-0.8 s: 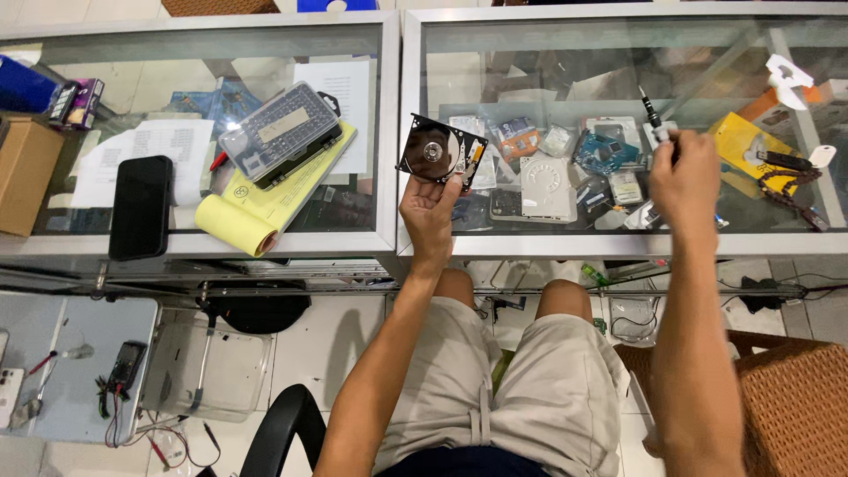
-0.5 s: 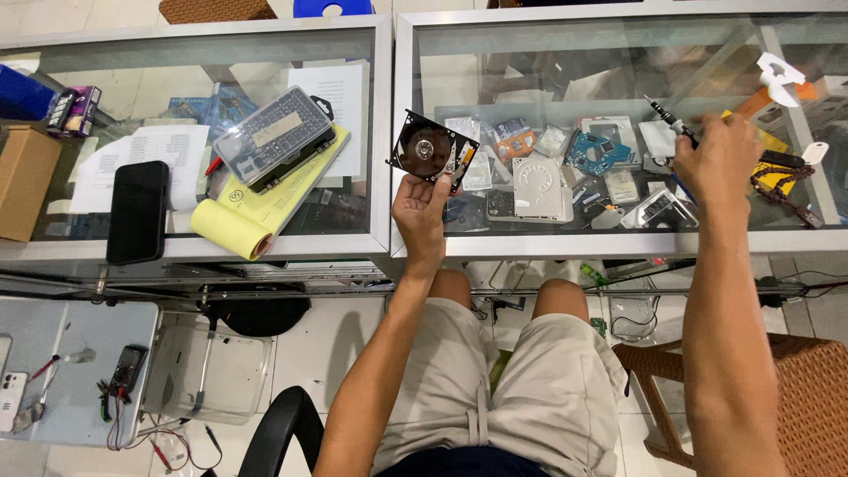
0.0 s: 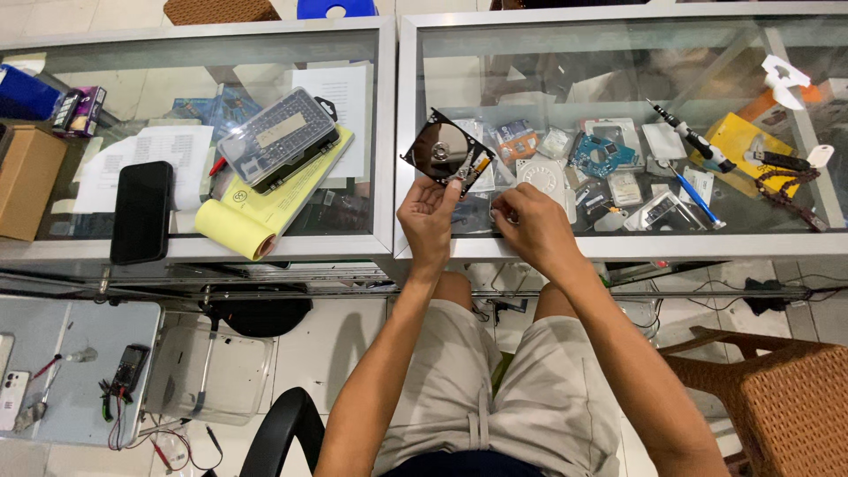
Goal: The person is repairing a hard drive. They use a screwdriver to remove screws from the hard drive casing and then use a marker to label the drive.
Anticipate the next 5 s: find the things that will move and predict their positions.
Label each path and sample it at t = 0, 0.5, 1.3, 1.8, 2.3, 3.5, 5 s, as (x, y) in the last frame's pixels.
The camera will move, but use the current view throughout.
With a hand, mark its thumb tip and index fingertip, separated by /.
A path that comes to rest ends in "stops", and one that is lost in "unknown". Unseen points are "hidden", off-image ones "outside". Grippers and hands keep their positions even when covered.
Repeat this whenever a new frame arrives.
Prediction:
open hard drive with exposed platter: (448, 152) (471, 159) (499, 172) (491, 164) (493, 166) (462, 167) (478, 173)
left hand: (458, 183)/(448, 179) (475, 190)/(465, 179) (478, 194)/(472, 176) (474, 189)/(461, 166) (476, 189)/(462, 165) (477, 192)/(456, 167) (488, 200)/(470, 178)
right hand: (496, 216)/(498, 211) (520, 190)/(521, 187) (531, 198)/(530, 197) (528, 202)/(528, 198) (526, 200)/(526, 198) (515, 201)/(515, 200) (523, 189)/(522, 189)

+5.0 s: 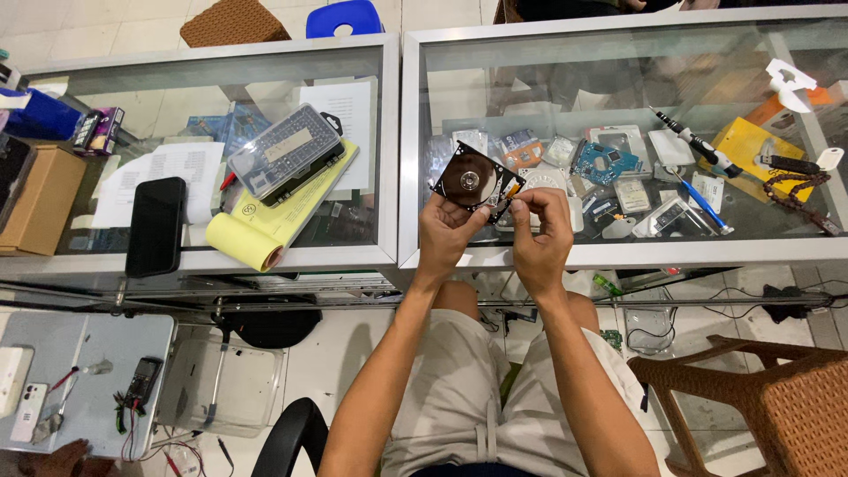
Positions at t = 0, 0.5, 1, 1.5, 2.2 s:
right hand: (521, 198)/(521, 198) (527, 201)/(527, 200) (513, 204)/(514, 201) (509, 202)/(508, 201) (502, 204)/(502, 203)

